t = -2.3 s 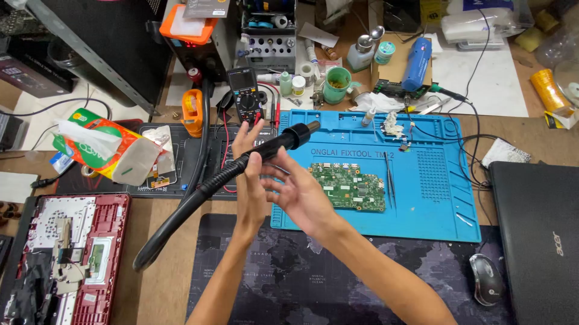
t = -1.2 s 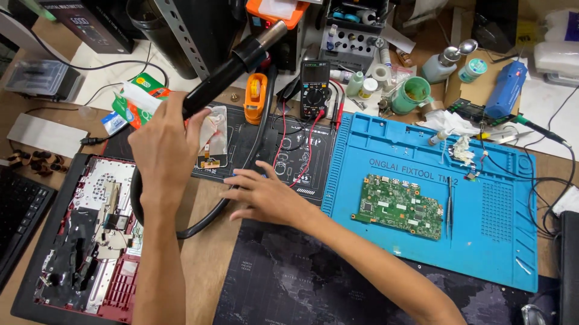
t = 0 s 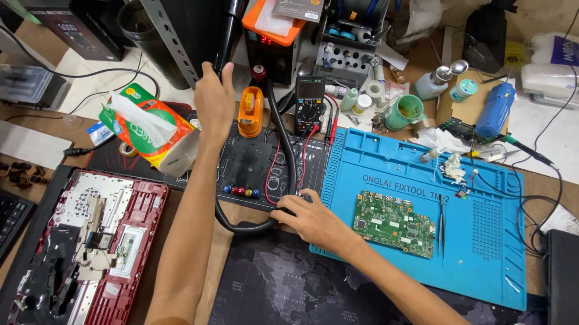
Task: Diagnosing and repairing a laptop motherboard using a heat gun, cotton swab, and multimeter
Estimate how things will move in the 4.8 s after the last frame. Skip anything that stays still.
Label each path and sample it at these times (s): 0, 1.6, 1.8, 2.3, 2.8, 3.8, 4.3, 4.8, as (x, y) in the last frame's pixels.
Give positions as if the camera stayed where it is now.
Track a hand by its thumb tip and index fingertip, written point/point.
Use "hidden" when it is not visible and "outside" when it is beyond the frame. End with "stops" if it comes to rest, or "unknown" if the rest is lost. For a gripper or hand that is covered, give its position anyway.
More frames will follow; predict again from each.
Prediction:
black hot air gun with hose: (230, 32) (233, 29) (231, 24) (239, 19) (237, 33) stops
small crumpled white tissue wad: (453, 168) (453, 168) (453, 168) (453, 168) (453, 168) (453, 168) (457, 166) (436, 186)
left hand: (228, 63)/(217, 74) (234, 90)/(213, 82) (234, 92)/(210, 81) (234, 96)/(215, 84) (258, 149)/(243, 132) (341, 198)/(341, 180) (339, 199)/(340, 181) (420, 198)/(421, 178)
right hand: (280, 224)/(274, 214) outside outside outside outside (469, 175)/(475, 167) (458, 164)/(461, 158) (448, 182)/(444, 178)

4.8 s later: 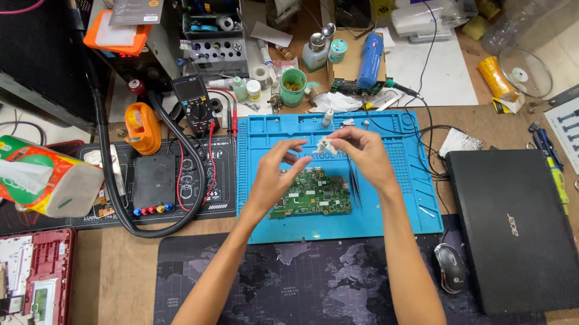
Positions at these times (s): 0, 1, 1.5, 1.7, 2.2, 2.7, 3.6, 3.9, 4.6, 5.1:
small crumpled white tissue wad: (326, 145) (293, 154) (293, 155) (292, 155) (291, 158) (299, 153) (280, 181) (295, 146) (285, 179) (282, 177)
left hand: (309, 161)/(306, 143) (295, 155)/(292, 146) (297, 158)/(295, 150) (296, 158)/(295, 150) (288, 157)/(285, 152) (278, 156)/(286, 153) (285, 216)/(269, 169) (285, 216)/(268, 169) (286, 221)/(270, 178) (285, 220)/(271, 179)
right hand: (330, 140)/(327, 137) (295, 164)/(291, 146) (299, 162)/(294, 150) (297, 161)/(294, 150) (293, 163)/(287, 148) (303, 155)/(298, 145) (280, 183)/(278, 179) (292, 151)/(291, 147) (286, 182)/(286, 182) (284, 180)/(282, 181)

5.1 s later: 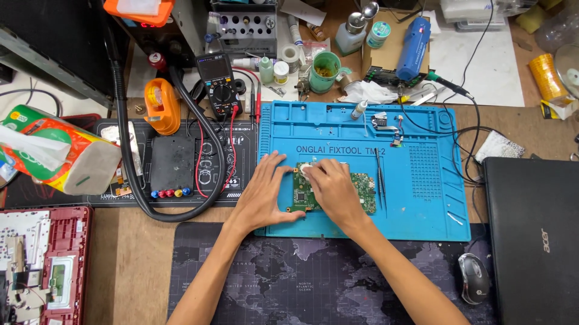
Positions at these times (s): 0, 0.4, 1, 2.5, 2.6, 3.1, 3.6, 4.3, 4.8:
small crumpled white tissue wad: (306, 170) (309, 174) (302, 168) (309, 168) (301, 165) (301, 167) (301, 165) (304, 167) (393, 127)
right hand: (307, 173)/(305, 173) (311, 176)/(309, 178) (305, 170)/(304, 170) (307, 173)/(306, 172) (302, 167)/(303, 168) (305, 169)/(305, 168) (303, 167)/(302, 166) (306, 171)/(306, 171) (392, 128)/(391, 123)

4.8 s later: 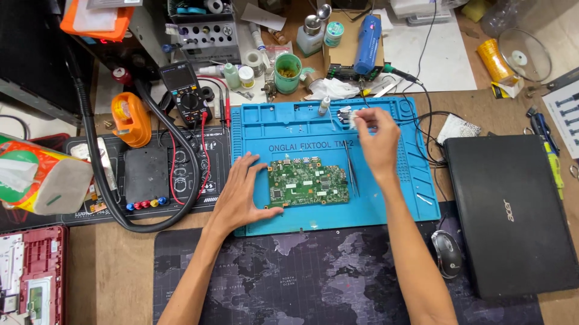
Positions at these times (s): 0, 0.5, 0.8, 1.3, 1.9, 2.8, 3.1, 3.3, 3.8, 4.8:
small crumpled white tissue wad: (356, 119) (359, 124) (362, 122) (329, 151) (317, 155) (314, 168) (318, 171) (314, 170) (313, 170) (361, 110)
right hand: (354, 120)/(353, 116) (361, 124)/(359, 117) (365, 123)/(363, 115) (334, 154)/(329, 148) (322, 157)/(318, 153) (319, 174)/(317, 175) (322, 176)/(321, 177) (319, 175)/(318, 176) (317, 174)/(317, 175) (365, 126)/(361, 115)

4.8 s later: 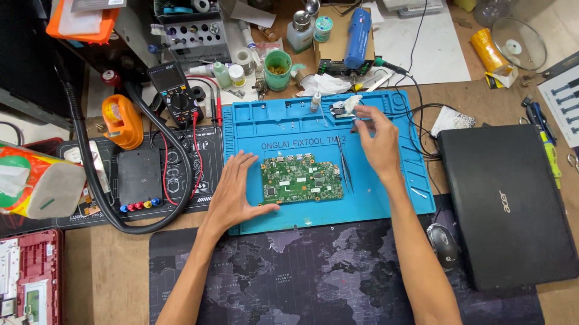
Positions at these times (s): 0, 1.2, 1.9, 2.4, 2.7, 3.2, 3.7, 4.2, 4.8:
red multimeter probe: (219, 109) (219, 109) (212, 95) (181, 70) (174, 91) (240, 119) (260, 132) (295, 115) (368, 85)
black multimeter probe: (214, 109) (214, 109) (199, 97) (185, 86) (180, 105) (246, 135) (266, 148) (296, 129) (370, 111)
left hand: (281, 209)/(260, 158) (226, 166)/(227, 161) (221, 164)/(223, 159) (220, 164)/(222, 158) (219, 164)/(221, 158) (218, 165)/(223, 162) (197, 182)/(184, 168) (170, 192)/(161, 177) (174, 193)/(154, 170)
right hand: (357, 121)/(352, 110) (206, 124)/(214, 113) (211, 109)/(214, 97) (195, 94)/(184, 87) (189, 109)/(178, 101) (251, 136)/(244, 131) (273, 152)/(268, 144) (302, 137)/(303, 126) (373, 118)/(379, 113)

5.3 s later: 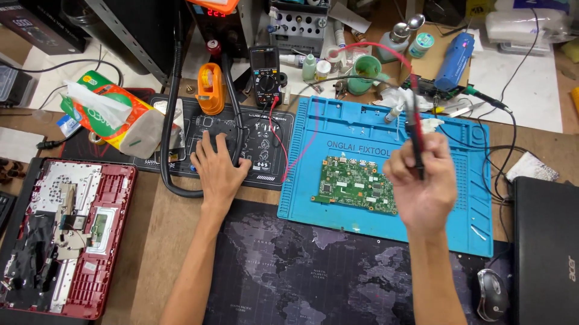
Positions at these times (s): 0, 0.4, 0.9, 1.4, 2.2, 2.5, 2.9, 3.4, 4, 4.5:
red multimeter probe: (419, 129) (374, 142) (338, 176) (329, 193) (443, 242) (385, 190) (357, 180) (368, 172) (374, 172) (358, 179)
black multimeter probe: (414, 144) (373, 162) (335, 184) (326, 203) (179, 175) (288, 159) (313, 158) (314, 154) (316, 156) (318, 160)
left hand: (239, 162)/(223, 137) (237, 161)/(217, 139) (294, 180)/(301, 180) (327, 204)/(327, 200) (194, 176)/(195, 162) (300, 161)/(310, 151) (323, 159)/(328, 155) (319, 156)/(325, 153) (323, 157)/(330, 155) (327, 161)/(334, 159)
right hand: (425, 154)/(430, 149) (386, 173)/(386, 170) (347, 197)/(341, 199) (338, 212)/(332, 210) (434, 242)/(431, 228) (387, 185)/(375, 188) (354, 177)/(355, 174) (361, 172)/(362, 171) (370, 170)/(371, 169) (355, 177)/(354, 175)

